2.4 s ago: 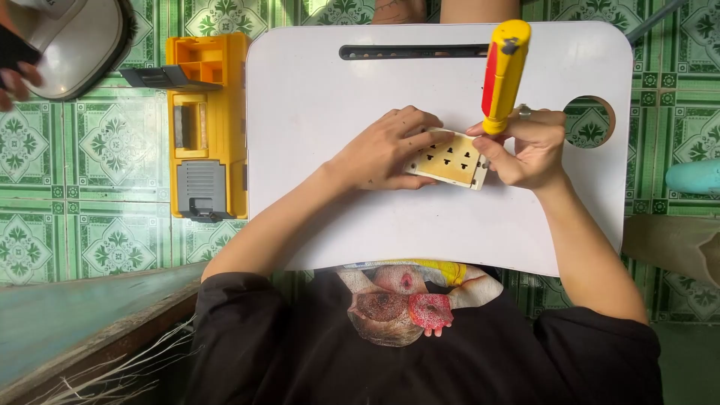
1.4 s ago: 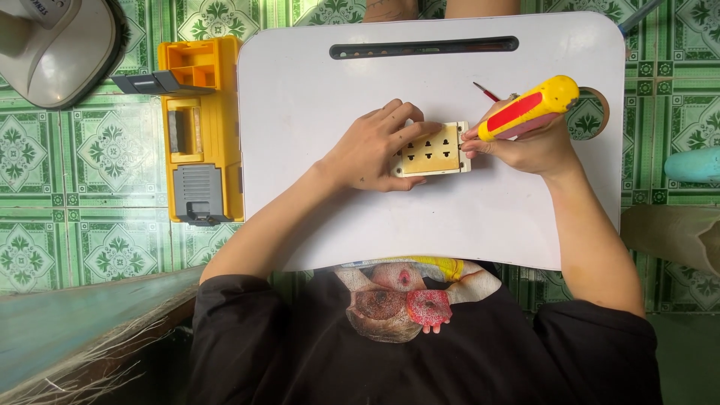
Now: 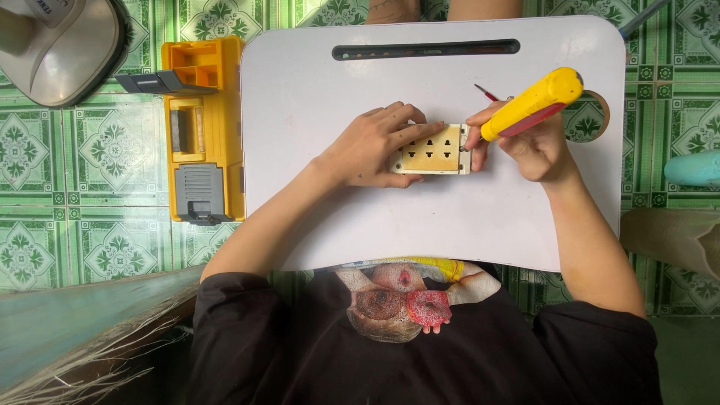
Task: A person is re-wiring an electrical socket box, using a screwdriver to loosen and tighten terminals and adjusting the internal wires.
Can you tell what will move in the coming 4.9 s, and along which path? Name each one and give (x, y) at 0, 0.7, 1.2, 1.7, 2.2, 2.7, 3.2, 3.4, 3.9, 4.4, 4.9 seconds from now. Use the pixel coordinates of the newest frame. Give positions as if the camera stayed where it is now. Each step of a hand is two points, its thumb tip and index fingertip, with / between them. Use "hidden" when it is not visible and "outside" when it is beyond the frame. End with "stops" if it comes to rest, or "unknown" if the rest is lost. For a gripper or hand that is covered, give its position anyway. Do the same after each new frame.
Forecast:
yellow and red screwdriver: (512, 118) (496, 136) (467, 161) (486, 119) (477, 124) (482, 108) (498, 109) (500, 78) (504, 99) (511, 116) (519, 116)
right hand: (495, 140)/(478, 128) (468, 147)/(470, 108) (455, 162)/(459, 154) (461, 143)/(469, 137) (464, 142)/(468, 136) (464, 136)/(470, 131) (464, 141)/(464, 123) (466, 134)/(463, 112) (472, 137)/(465, 125) (468, 146)/(468, 135) (471, 148)/(462, 129)

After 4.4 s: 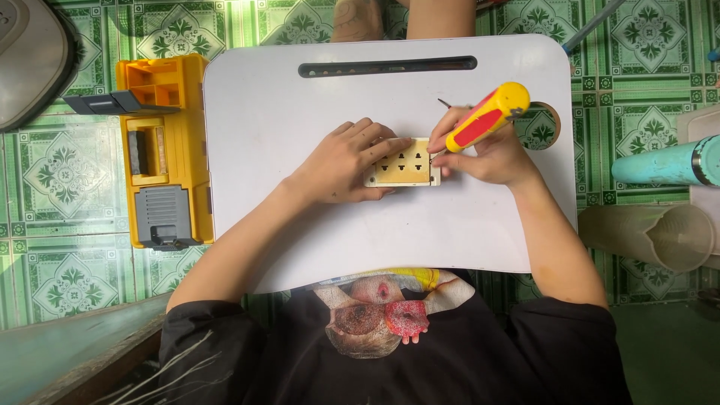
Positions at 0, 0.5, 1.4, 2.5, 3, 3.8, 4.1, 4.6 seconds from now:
yellow and red screwdriver: (472, 128) (480, 128) (475, 112) (461, 140) (461, 120) (463, 115) (497, 79) (462, 83)
cream socket faceplate with wiring: (402, 163) (400, 163) (400, 162) (401, 161) (403, 160) (420, 167) (427, 175) (428, 173)
left hand: (393, 189)/(403, 144) (392, 187)/(403, 143) (391, 187)/(402, 143) (391, 188)/(404, 143) (408, 189)/(412, 142) (428, 166)/(421, 157) (429, 160)/(426, 154) (433, 153)/(428, 153)
right hand: (434, 158)/(433, 148) (437, 159)/(428, 142) (435, 158)/(429, 123) (437, 159)/(441, 153) (440, 153)/(433, 143) (441, 142)/(441, 148) (476, 118)/(461, 122) (475, 116)/(464, 125)

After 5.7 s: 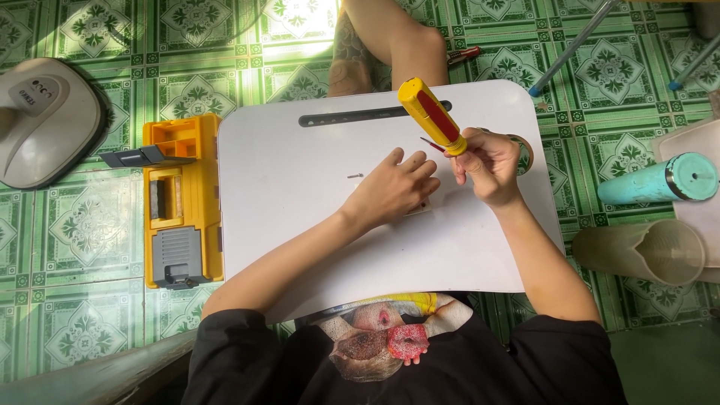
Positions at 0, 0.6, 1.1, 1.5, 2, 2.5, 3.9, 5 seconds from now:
yellow and red screwdriver: (441, 128) (441, 114) (418, 112) stops
cream socket faceplate with wiring: (420, 205) (426, 203) (422, 205) (422, 204) (394, 192) (367, 181) (398, 193) (398, 193)
left hand: (424, 189)/(423, 181) (438, 189)/(426, 178) (421, 195)/(430, 179) (423, 184)/(430, 175) (433, 198)/(420, 190) (425, 198)/(428, 180) (348, 140)/(356, 136) (357, 161)/(363, 150)
right hand: (457, 150)/(454, 162) (454, 142)/(442, 154) (433, 134)/(425, 151) (432, 134)/(424, 149) stops

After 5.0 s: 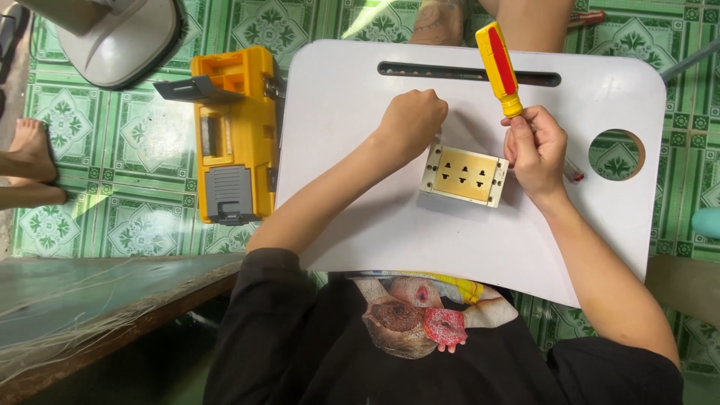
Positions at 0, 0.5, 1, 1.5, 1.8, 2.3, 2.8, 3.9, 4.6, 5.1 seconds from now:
yellow and red screwdriver: (506, 89) (593, 75) (612, 91) (597, 87) (578, 101) (511, 135) (527, 133) (528, 139) (548, 122) (536, 178)
cream socket faceplate with wiring: (464, 177) (464, 177) (472, 212) (473, 152) (471, 152) (469, 152) (471, 157) (472, 157) (461, 151) (461, 151)
left hand: (421, 129)/(430, 118) (445, 135)/(452, 106) (444, 236)/(493, 192) (507, 160)/(497, 127) (462, 180)/(507, 124) (462, 172)/(502, 134) (473, 174)/(485, 148) (483, 165)/(481, 154) (394, 164)/(393, 131) (371, 173)/(374, 166)
right hand: (517, 116)/(502, 126) (562, 118)/(561, 102) (553, 117)/(558, 110) (552, 114)/(562, 96) (515, 135)/(527, 122) (487, 168)/(493, 152) (491, 158)/(501, 152) (490, 164)/(501, 150) (494, 159)/(506, 152) (540, 215)/(542, 198)

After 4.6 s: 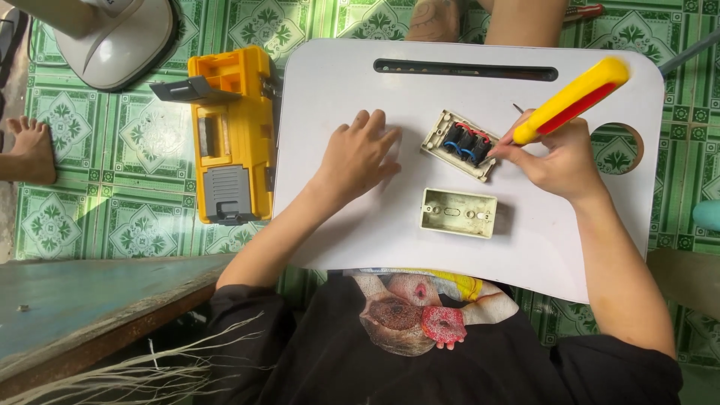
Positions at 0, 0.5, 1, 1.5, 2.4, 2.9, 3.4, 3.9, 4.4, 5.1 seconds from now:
yellow and red screwdriver: (551, 115) (540, 173) (516, 185) (579, 118) (519, 142) (543, 140) (549, 137) (550, 133) (531, 135) (510, 153)
left hand: (395, 161)/(394, 128) (371, 171)/(375, 164) (382, 186)/(382, 177) (394, 158)/(406, 157) (457, 170)/(482, 131) (454, 172)/(485, 133) (455, 171)/(484, 138) stops
right hand: (497, 154)/(508, 146) (545, 210)/(547, 192) (525, 209)/(532, 188) (535, 150)/(555, 117) (490, 155)/(496, 142) (513, 151)/(519, 135) (515, 148)/(523, 132) (516, 146)/(523, 130) (492, 150)/(501, 137) (491, 162)/(488, 146)

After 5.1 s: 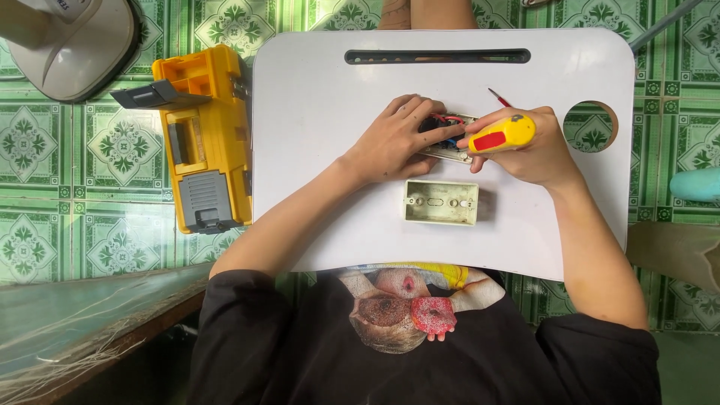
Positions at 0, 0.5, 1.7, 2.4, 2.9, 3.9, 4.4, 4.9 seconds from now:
yellow and red screwdriver: (491, 139) (504, 124) (483, 126) (491, 123) (489, 116) (496, 96) (506, 99) (507, 95)
cream plastic socket back box: (441, 202) (441, 202) (441, 202) (441, 202) (441, 202) (441, 202) (441, 202) (461, 205)
left hand: (434, 161)/(461, 128) (435, 159)/(460, 126) (434, 160)/(458, 127) (433, 161)/(459, 127) (432, 160)/(458, 126) (371, 146)/(379, 135) (372, 151)/(384, 133) (454, 206)/(462, 201)
right hand: (473, 150)/(469, 134) (469, 146)/(472, 132) (463, 148)/(456, 144) (465, 149)/(461, 137) (466, 143)/(462, 134) (469, 128)/(470, 122) (469, 124)/(474, 124) (473, 130)/(479, 120)

